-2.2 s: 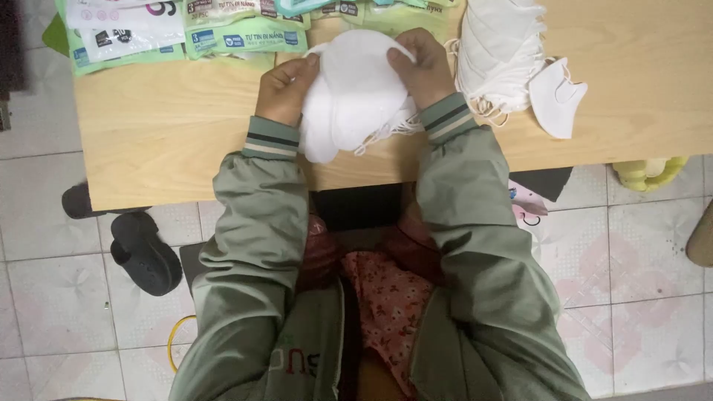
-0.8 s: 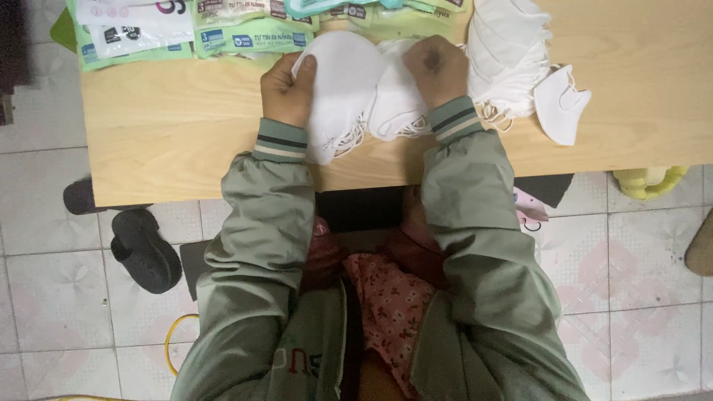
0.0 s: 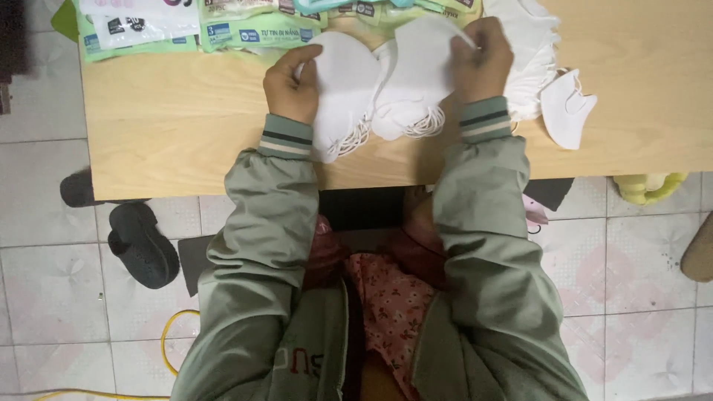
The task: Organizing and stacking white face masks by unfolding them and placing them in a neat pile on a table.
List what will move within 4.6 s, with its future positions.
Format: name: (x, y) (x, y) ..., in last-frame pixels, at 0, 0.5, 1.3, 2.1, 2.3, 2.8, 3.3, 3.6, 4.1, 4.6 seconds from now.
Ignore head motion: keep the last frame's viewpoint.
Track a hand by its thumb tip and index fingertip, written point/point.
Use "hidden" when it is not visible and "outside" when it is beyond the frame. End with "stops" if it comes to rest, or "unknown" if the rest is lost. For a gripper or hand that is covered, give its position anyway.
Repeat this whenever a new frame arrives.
stack of white face masks: (343, 95) (337, 119) (337, 93) (321, 114) (338, 118) (347, 117) (344, 105) stops
white face mask: (423, 65) (368, 93) hidden hidden hidden hidden hidden hidden hidden hidden
white face mask: hidden hidden (412, 75) (350, 97) (360, 99) hidden hidden hidden hidden hidden
white face mask: hidden hidden hidden hidden hidden hidden (409, 88) (412, 84) (404, 64) hidden
left hand: (309, 61)/(319, 49) (340, 69)/(340, 52) (308, 58)/(315, 46) (322, 54)/(331, 55) (327, 65)/(335, 66) (322, 50)/(311, 81) (317, 82)/(322, 41) (318, 80)/(331, 72) (328, 67)/(329, 75) (322, 71)/(323, 68)
right hand: (459, 41)/(467, 40) (391, 63)/(394, 62) (439, 56)/(447, 54) (379, 59)/(370, 53) (392, 58)/(383, 46) (407, 51)/(396, 47) (428, 78)/(443, 59) (435, 77)/(447, 52) (449, 32)/(451, 36) (406, 54)/(407, 57)

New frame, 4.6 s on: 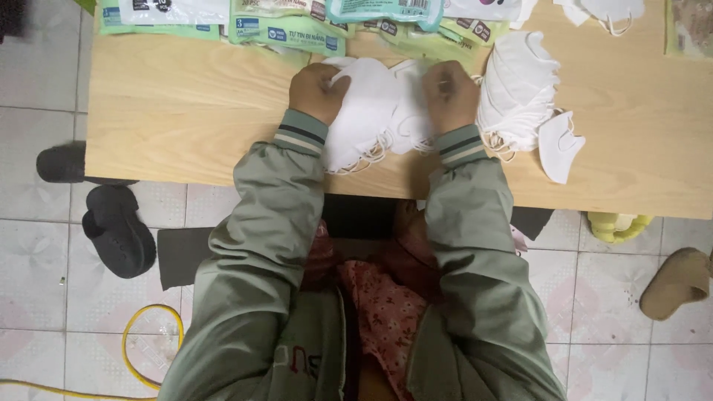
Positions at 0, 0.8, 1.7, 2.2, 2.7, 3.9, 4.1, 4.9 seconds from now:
stack of white face masks: (359, 114) (360, 109) (360, 111) (361, 103) (362, 114) (359, 98) (356, 102) (364, 95)
white face mask: (410, 102) (444, 77) (378, 83) hidden hidden hidden hidden hidden
white face mask: hidden hidden (419, 110) (421, 104) (398, 90) hidden hidden hidden
white face mask: hidden hidden hidden hidden hidden (445, 73) (427, 78) (375, 70)
left hand: (346, 77)/(346, 74) (337, 58)/(341, 50) (348, 61)/(355, 52) (331, 51)/(340, 46) (359, 65)/(368, 66) (338, 54)/(345, 67) (343, 56)/(351, 58) (342, 54)/(349, 60)
right hand: (429, 72)/(430, 76) (494, 63)/(491, 58) (442, 72)/(442, 70) (448, 101)/(444, 94) (424, 78)/(432, 75) (485, 62)/(493, 63) (466, 65)/(471, 63) (433, 100)/(455, 76)

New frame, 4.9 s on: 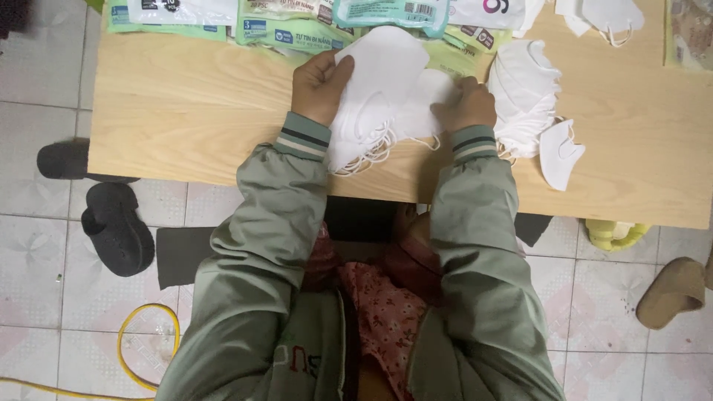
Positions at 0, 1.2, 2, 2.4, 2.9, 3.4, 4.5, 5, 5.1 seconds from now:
stack of white face masks: (370, 100) (391, 108) (375, 121) (375, 106) (447, 106) (467, 106) (485, 106) stops
bunch of white face masks: hidden hidden hidden (332, 40) (366, 57) (393, 102) (383, 104) (388, 117) (389, 121)
white face mask: hidden hidden hidden hidden hidden hidden (465, 88) (426, 91) (421, 90)
left hand: (349, 59)/(356, 66) (368, 72)/(370, 68) (343, 73)/(344, 89) (284, 49)/(281, 44) (329, 56)/(326, 50) (368, 76)/(370, 76) (364, 75)/(359, 86) (377, 72)/(374, 86) (378, 72)/(374, 89)
right hand: (437, 106)/(458, 84) (414, 96)/(430, 83) (393, 91)/(399, 83) (331, 146)/(327, 104) (414, 136)/(395, 111) (487, 92)/(521, 67) (494, 74)/(506, 57) (459, 82)/(460, 80) (453, 84)/(454, 80)

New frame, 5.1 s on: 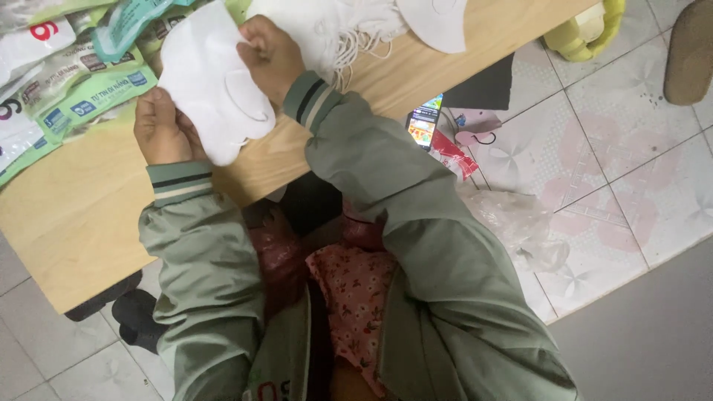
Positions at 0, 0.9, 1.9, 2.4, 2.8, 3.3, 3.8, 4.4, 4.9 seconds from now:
bunch of white face masks: (214, 120) (209, 102) (213, 116) (214, 106) (212, 106) (211, 109) (218, 119) (197, 107) (212, 123)
white face mask: (215, 71) (208, 97) hidden hidden hidden hidden hidden hidden hidden
white face mask: hidden (286, 49) (220, 100) hidden hidden hidden hidden hidden hidden
white face mask: hidden hidden hidden (297, 45) (296, 43) (285, 34) (227, 89) (202, 102) hidden
white face mask: hidden hidden hidden hidden hidden hidden hidden (274, 54) (219, 107)
left hand: (156, 89)/(169, 105) (175, 97)/(169, 79) (176, 98)/(161, 81) (179, 100)/(171, 83) (178, 100)/(171, 83) (173, 98)/(170, 84) (179, 92)/(174, 84) (160, 108)/(155, 90) (166, 88)/(184, 95)
right hand: (239, 41)/(238, 36) (294, 30)/(316, 2) (222, 62)/(229, 51) (306, 25)/outside (307, 26)/outside (294, 2)/outside (227, 52)/(247, 53) (290, 28)/(294, 17) (216, 77)/(217, 67)

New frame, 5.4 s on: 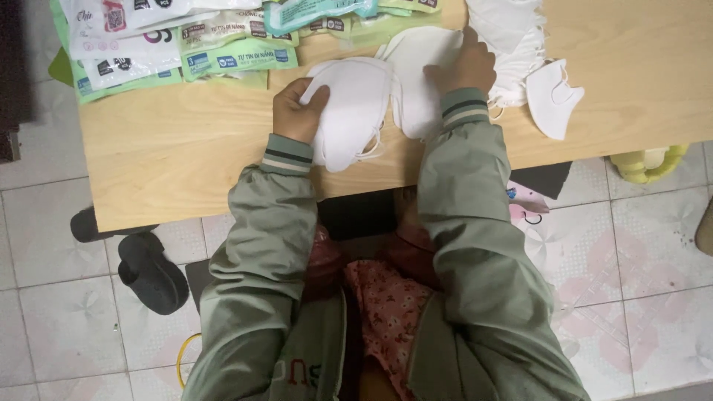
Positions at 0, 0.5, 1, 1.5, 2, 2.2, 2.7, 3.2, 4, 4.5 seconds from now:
white face mask: (423, 76) (424, 71) (374, 83) hidden hidden hidden hidden hidden hidden hidden
white face mask: hidden hidden hidden (423, 76) (429, 58) (403, 49) (347, 94) hidden hidden hidden
white face mask: hidden hidden hidden hidden hidden hidden hidden (409, 80) (347, 102) (347, 102)
left hand: (326, 86)/(328, 80) (318, 91)/(318, 66) (310, 63)/(325, 77) (321, 88)/(320, 69) (320, 89)/(325, 77) (321, 75)/(325, 74) (322, 82)/(326, 85) (323, 91)/(312, 87) (319, 83)/(309, 65) (321, 89)/(311, 55)
right hand: (429, 68)/(464, 33) (444, 48)/(482, 15) (393, 63)/(386, 50) (433, 55)/(455, 44) (449, 52)/(457, 43) (422, 48)/(435, 51) (419, 57)/(438, 41) (437, 66)/(444, 52) (356, 83)/(363, 77) (432, 70)/(457, 53)

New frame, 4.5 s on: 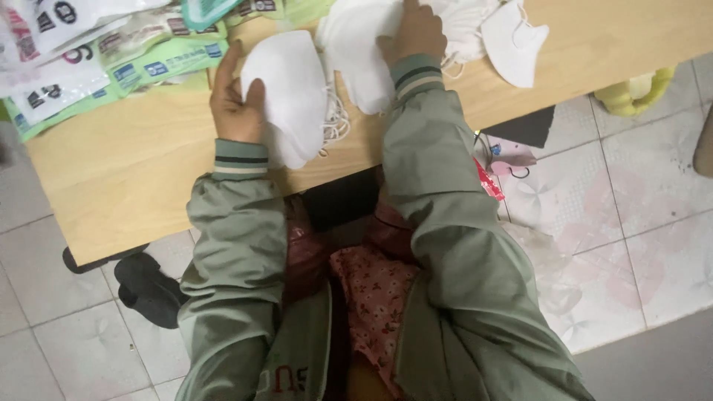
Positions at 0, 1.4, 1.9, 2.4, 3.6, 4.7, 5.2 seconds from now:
bunch of white face masks: (290, 98) (297, 107) (285, 111) (298, 111) (302, 124) (306, 112) (300, 114)
white face mask: hidden (365, 46) (342, 93) (300, 108) hidden hidden hidden
white face mask: hidden hidden hidden (354, 48) (309, 99) (307, 106) hidden
left hand: (258, 82)/(237, 47) (265, 89)/(270, 67) (244, 61)/(270, 69) (269, 79)/(272, 73) (265, 75)/(264, 64) (278, 87)/(276, 65) (272, 79)/(272, 65)
right hand: (382, 37)/(405, 13) (395, 31)/(394, 5) (342, 39)/(337, 30) (361, 29)/(368, 2) (323, 46)/(322, 45) (366, 41)/(389, 3) outside

